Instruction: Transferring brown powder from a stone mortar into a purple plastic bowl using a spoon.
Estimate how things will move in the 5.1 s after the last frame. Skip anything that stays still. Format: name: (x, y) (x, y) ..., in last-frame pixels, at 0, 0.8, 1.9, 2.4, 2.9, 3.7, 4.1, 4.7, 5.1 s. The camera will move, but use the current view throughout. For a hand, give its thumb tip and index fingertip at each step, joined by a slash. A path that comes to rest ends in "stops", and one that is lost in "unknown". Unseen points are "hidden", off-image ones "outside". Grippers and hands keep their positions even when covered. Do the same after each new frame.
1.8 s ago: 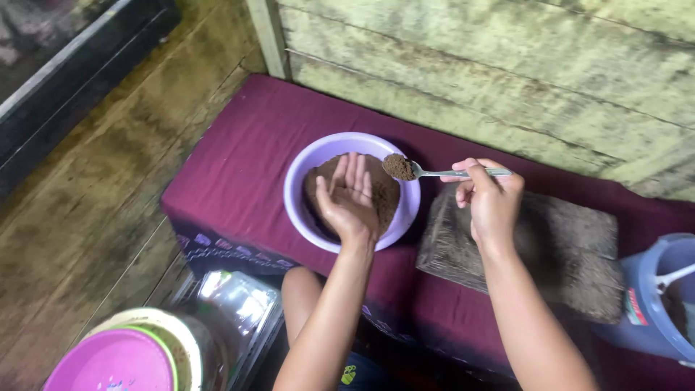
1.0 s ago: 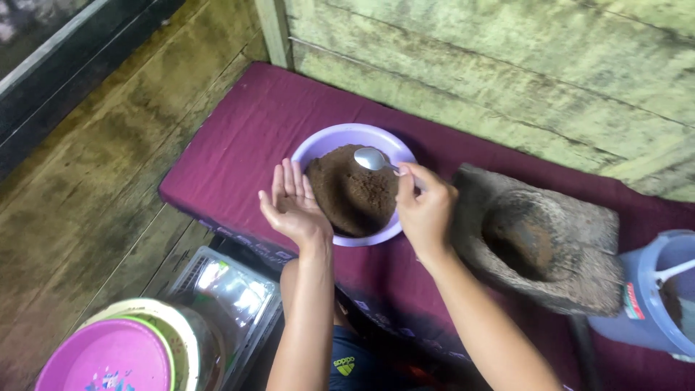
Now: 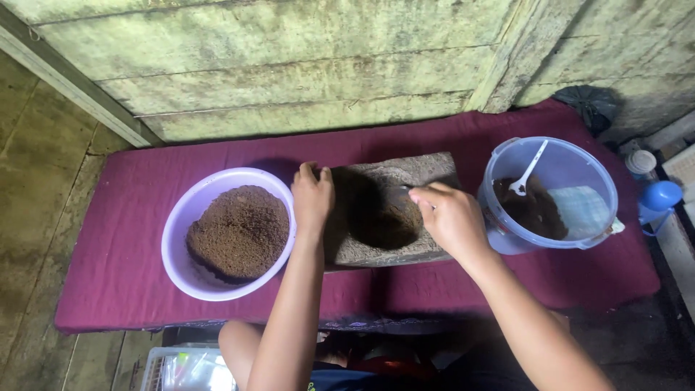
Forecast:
metal spoon: (410, 193) (397, 233) (412, 232) (425, 202) (432, 194) (419, 183) (292, 184) (225, 207) (341, 185)
rectangular stone mortar: (389, 212) (390, 226) (390, 231) (387, 215) stops
left hand: (324, 170)/(316, 167) (317, 189)/(319, 182) (311, 192)/(319, 187) (322, 181)/(323, 172) (298, 164)/(289, 144) (316, 187)/(348, 161) (159, 255)/(175, 216) (121, 290)/(135, 256) (229, 195)/(254, 166)
right hand: (423, 199)/(407, 198) (409, 239)/(393, 239) (427, 223)/(418, 221) (448, 192)/(439, 191) (456, 184)/(447, 185) (449, 170)/(441, 172) (306, 172)/(303, 174) (240, 209)/(225, 206) (363, 185)/(349, 182)

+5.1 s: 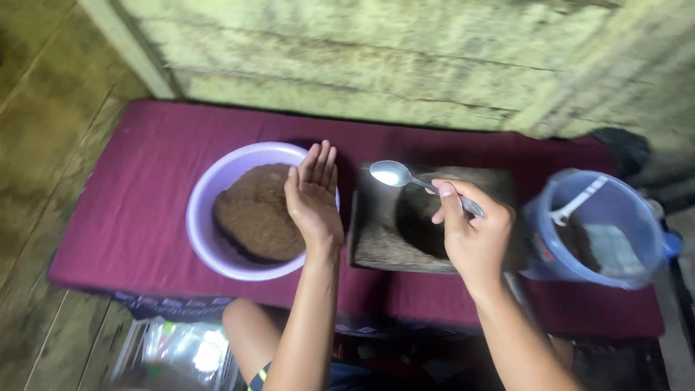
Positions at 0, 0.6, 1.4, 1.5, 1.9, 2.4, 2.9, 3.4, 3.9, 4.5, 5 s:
metal spoon: (421, 184) (490, 208) (476, 214) (462, 229) (454, 234) (456, 252) (466, 238) (451, 243) (469, 226) (492, 216) (532, 211)
rectangular stone mortar: (428, 222) (429, 218) (438, 232) (439, 233) (438, 236) (438, 235) (439, 236) (439, 236) (436, 225) stops
left hand: (291, 170)/(316, 145) (369, 159)/(365, 153) (358, 164)/(377, 171) (357, 165)/(378, 172) (355, 170)/(380, 173) (350, 169)/(378, 173) (352, 168)/(378, 173) (352, 169)/(380, 173) (357, 157)/(379, 169) (354, 164)/(357, 149) (394, 191)/(422, 173)
right hand: (446, 188)/(433, 182) (504, 217)/(488, 212) (489, 229)/(476, 221) (479, 239)/(464, 238) (468, 247)/(455, 246) (470, 263)/(457, 260) (473, 253)/(466, 255) (464, 241)/(457, 242) (493, 220)/(480, 216) (519, 213)/(511, 209) (565, 209)/(559, 216)

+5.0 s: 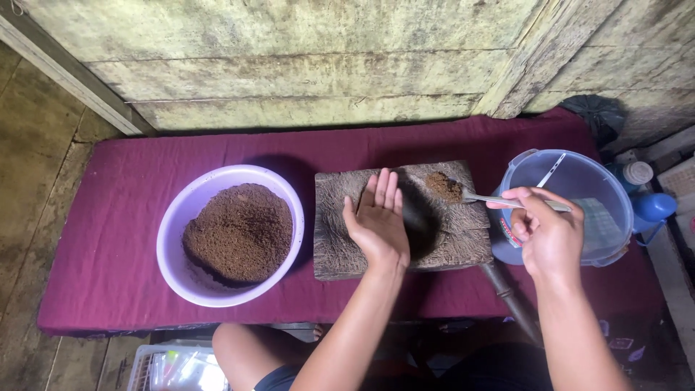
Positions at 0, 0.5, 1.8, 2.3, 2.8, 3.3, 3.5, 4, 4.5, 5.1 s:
metal spoon: (489, 199) (431, 191) (368, 204) (442, 195) (415, 233) (421, 236) (426, 253) (427, 233) (416, 239) (427, 228)
rectangular stone mortar: (410, 219) (410, 219) (410, 219) (410, 219) (395, 223) (399, 228) (400, 231) stops
left hand: (346, 199)/(375, 175) (313, 203)/(341, 176) (239, 213)/(257, 197) (292, 167)/(295, 158) (314, 176)/(322, 171) (307, 184)/(321, 178) (305, 188)/(322, 179) (305, 192)/(323, 182) (302, 193)/(324, 181) (303, 187)/(324, 178)
right hand: (520, 192)/(515, 201) (460, 178)/(448, 185) (389, 197)/(376, 194) (454, 191)/(447, 193) (421, 230)/(421, 240) (429, 233)/(423, 235) (436, 248)/(428, 252) (436, 235)/(432, 238) (427, 232)/(424, 244) (450, 216)/(440, 214)

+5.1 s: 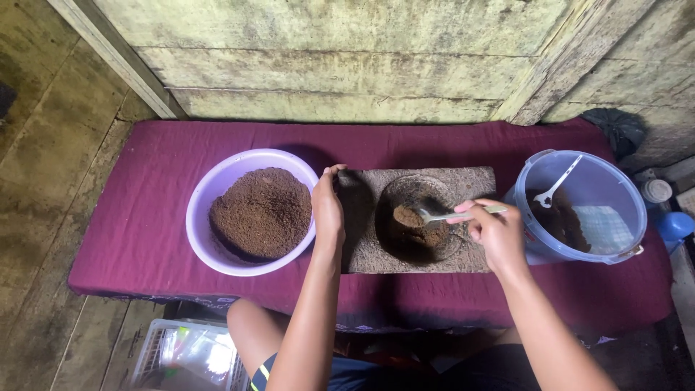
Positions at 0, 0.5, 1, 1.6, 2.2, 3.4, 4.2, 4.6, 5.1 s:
metal spoon: (443, 216) (457, 193) (486, 193) (437, 168) (311, 166) (272, 185) (468, 177) (432, 202) (452, 213)
left hand: (327, 168)/(347, 162) (332, 152)/(344, 150) (324, 174)/(330, 159) (308, 182)/(333, 159) (179, 230)/(199, 195) (182, 235)/(205, 204) (339, 144)/(344, 141) (353, 153)/(361, 156) (350, 157)/(362, 161)
right hand: (466, 206)/(456, 204) (480, 182)/(469, 184) (516, 180)/(506, 183) (464, 151)/(455, 158) (326, 149)/(318, 156) (285, 175)/(278, 179) (488, 174)/(476, 176) (448, 206)/(431, 212) (466, 227)/(451, 226)

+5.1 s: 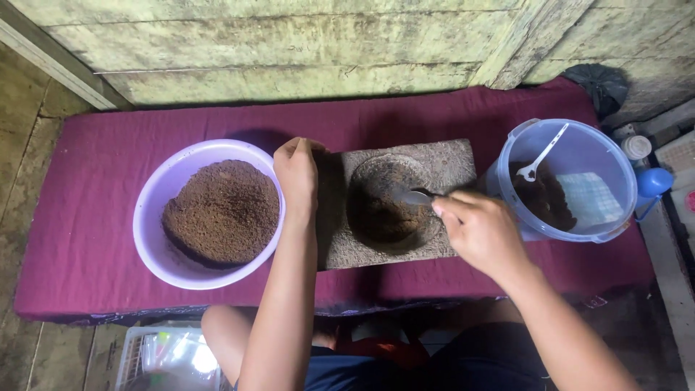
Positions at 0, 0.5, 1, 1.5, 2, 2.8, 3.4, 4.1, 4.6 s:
metal spoon: (430, 198) (430, 217) (420, 202) (397, 232) (412, 234) (415, 234) (405, 208) (403, 202) (400, 213)
left hand: (312, 143)/(326, 146) (306, 150)/(327, 151) (302, 154)/(328, 156) stops
right hand: (446, 212)/(430, 212) (451, 223)/(430, 222) (439, 208)/(423, 206) (416, 235)/(401, 232) (425, 232)/(415, 237) (429, 230)/(418, 237) (420, 203)/(409, 205) (414, 193)/(404, 200) (418, 217)/(399, 217)

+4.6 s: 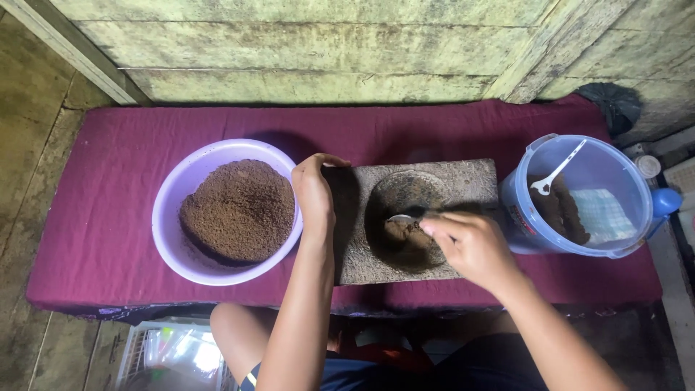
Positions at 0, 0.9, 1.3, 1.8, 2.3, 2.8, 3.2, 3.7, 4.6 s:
metal spoon: (418, 220) (423, 225) (430, 217) (455, 199) (473, 190) (489, 180) (443, 164) (342, 171) (256, 176)
rectangular stone mortar: (413, 222) (415, 223) (413, 220) (409, 203) stops
left hand: (324, 160)/(350, 158) (325, 161)/(351, 161) (325, 159)/(351, 158) (334, 144)/(348, 146) (317, 150)/(327, 135) (327, 177)/(358, 152) (313, 174)/(348, 148) (227, 196)/(262, 159) (164, 234)/(184, 198)
right hand: (437, 225)/(418, 224) (433, 223)/(423, 221) (450, 210)/(441, 205) (477, 193)/(468, 188) (497, 183)/(489, 180) (516, 172)/(507, 169) (467, 153)/(457, 153) (361, 157)/(354, 158) (270, 178)/(258, 177)

